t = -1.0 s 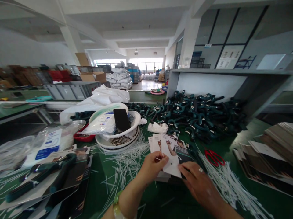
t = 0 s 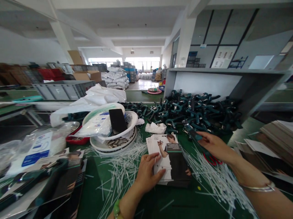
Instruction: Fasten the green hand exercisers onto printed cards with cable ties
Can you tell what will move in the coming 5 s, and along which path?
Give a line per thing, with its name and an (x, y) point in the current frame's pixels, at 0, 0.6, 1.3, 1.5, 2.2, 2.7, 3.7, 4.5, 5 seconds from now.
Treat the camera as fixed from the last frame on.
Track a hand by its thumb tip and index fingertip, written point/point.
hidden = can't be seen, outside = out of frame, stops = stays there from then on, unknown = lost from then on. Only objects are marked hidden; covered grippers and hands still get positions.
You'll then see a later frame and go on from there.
green hand exerciser: (193, 134) (166, 157) (168, 158) (168, 159) (168, 159) (169, 159) (168, 160) (166, 160) (165, 158)
white cable tie: hidden (162, 150) (172, 144) (169, 149) (170, 151) (170, 151) (166, 152) (167, 154) hidden
white cable tie: (157, 161) (157, 161) hidden hidden hidden hidden hidden hidden (156, 169)
left hand: (163, 170)/(163, 157) (151, 169)/(152, 150) (170, 144)/(170, 145) (167, 148)/(169, 148) (168, 151)/(170, 151) (169, 153)/(170, 152) (165, 157)/(165, 152) (168, 154)/(166, 152) (153, 169)/(153, 167)
right hand: (196, 139)/(191, 135) (174, 159)/(171, 153) (172, 155)/(169, 157) (171, 152)/(170, 155) (169, 154)/(170, 157) (168, 153)/(172, 157) (170, 154)/(168, 157) (173, 166)/(171, 169) (168, 174)/(166, 175)

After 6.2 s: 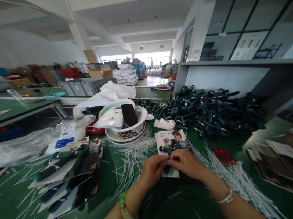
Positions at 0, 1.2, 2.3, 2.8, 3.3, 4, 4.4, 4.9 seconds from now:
printed backing card: (174, 152) (174, 152) (174, 152) (174, 152) (174, 152) (174, 152) (174, 152) (180, 155)
green hand exerciser: (171, 150) (174, 149) (177, 152) (178, 153) (179, 153) (178, 151) (178, 152) (177, 153)
red scissors: (224, 156) (224, 156) (224, 156) (221, 153) (202, 170) (200, 167) (198, 166) (195, 168)
white cable tie: (168, 158) (165, 158) (172, 163) hidden hidden hidden hidden hidden
left hand: (165, 161)/(169, 159) (164, 162)/(165, 160) (168, 160)/(165, 158) (170, 161)/(169, 154) (175, 155)/(175, 158) (176, 156)/(176, 158) (173, 155)/(173, 158) (165, 155)/(161, 152)
right hand: (168, 162)/(172, 165) (171, 157)/(170, 160) (181, 163)/(181, 167) (221, 156)/(221, 154) (207, 180)/(195, 162) unknown

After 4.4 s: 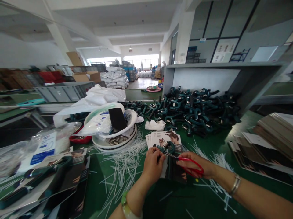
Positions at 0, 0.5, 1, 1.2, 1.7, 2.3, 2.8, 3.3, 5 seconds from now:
printed backing card: (168, 155) (168, 155) (168, 156) (167, 156) (135, 159) (118, 163) (115, 169) stops
green hand exerciser: (167, 152) (166, 154) (163, 154) (165, 153) (132, 156) (118, 163) (113, 170) stops
red scissors: (185, 164) (180, 167) (172, 160) (175, 164) (223, 148) (232, 154) stops
printed backing card: hidden hidden hidden hidden (170, 153) (170, 153) (165, 151) (177, 152) (176, 149)
white cable tie: hidden hidden hidden hidden hidden hidden (203, 147) (202, 146) (181, 154)
left hand: (162, 155)/(163, 159) (155, 157)/(151, 154) (158, 163)/(155, 162) (157, 161)/(156, 161) (116, 163)/(115, 160) (126, 168)/(123, 164) (154, 148)/(149, 149) (170, 150)/(164, 144) (176, 156)/(171, 146)
right hand: (178, 163)/(181, 166) (183, 181)/(179, 169) (176, 173)/(173, 162) (177, 174)/(176, 168) (223, 148)/(224, 150) (201, 149)/(201, 153) (205, 140)/(206, 145) (200, 132)/(201, 137) (179, 154)/(182, 157)

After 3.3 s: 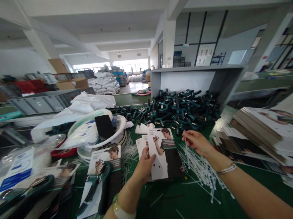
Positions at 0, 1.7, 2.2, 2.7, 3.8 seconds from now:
printed backing card: (164, 153) (162, 151) (169, 162) (153, 159) (166, 157)
white cable tie: (186, 145) (166, 155) (163, 153) (159, 150) (169, 148)
left hand: (157, 152)/(152, 146) (161, 158)/(158, 148) (157, 161)/(157, 149) (150, 158)/(155, 159) (155, 160)/(157, 152)
right hand: (183, 132)/(185, 136) (164, 155)/(168, 158) unknown

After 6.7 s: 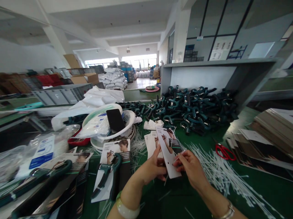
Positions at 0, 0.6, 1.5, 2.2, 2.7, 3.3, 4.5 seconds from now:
printed backing card: (169, 152) (180, 158) (186, 149) (184, 149) (183, 159) (166, 149) (165, 153)
white cable tie: (174, 137) (185, 144) hidden hidden hidden hidden hidden
white cable tie: (178, 155) (166, 176) (187, 158) (187, 157) (178, 152) (150, 155) (149, 156)
left hand: (169, 173)/(163, 144) (174, 173)/(172, 160) (185, 150)/(184, 154) (187, 153)/(185, 156) (176, 146)/(174, 149) (155, 154)/(152, 151) (154, 161)/(151, 147)
right hand: (177, 153)/(180, 157) (182, 188)/(181, 170) (200, 159)/(195, 155) (198, 162)/(194, 156) (192, 168)/(188, 159) (159, 170)/(157, 163) (177, 133)/(170, 128)

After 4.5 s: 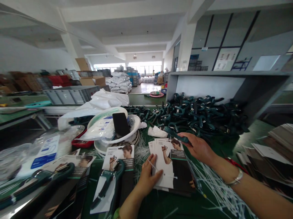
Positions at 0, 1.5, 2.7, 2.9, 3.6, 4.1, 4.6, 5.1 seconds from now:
green hand exerciser: (176, 136) (170, 163) (171, 166) (172, 166) (170, 162) (172, 163) (169, 162) (169, 162)
white cable tie: (153, 165) hidden hidden hidden hidden hidden (159, 175) (166, 170)
left hand: (159, 171)/(156, 156) (170, 155)/(172, 155) (173, 155)/(174, 156) (174, 157)/(176, 158) (170, 159)/(167, 156) (168, 156)/(165, 152) (159, 173)/(157, 172) (162, 172)/(164, 170)
right hand: (185, 143)/(178, 137) (172, 159)/(173, 163) (173, 158)/(170, 158) (171, 158)/(169, 157) (176, 168)/(173, 171) (182, 175)/(180, 170) (184, 180)/(180, 178) (173, 176)/(172, 176)

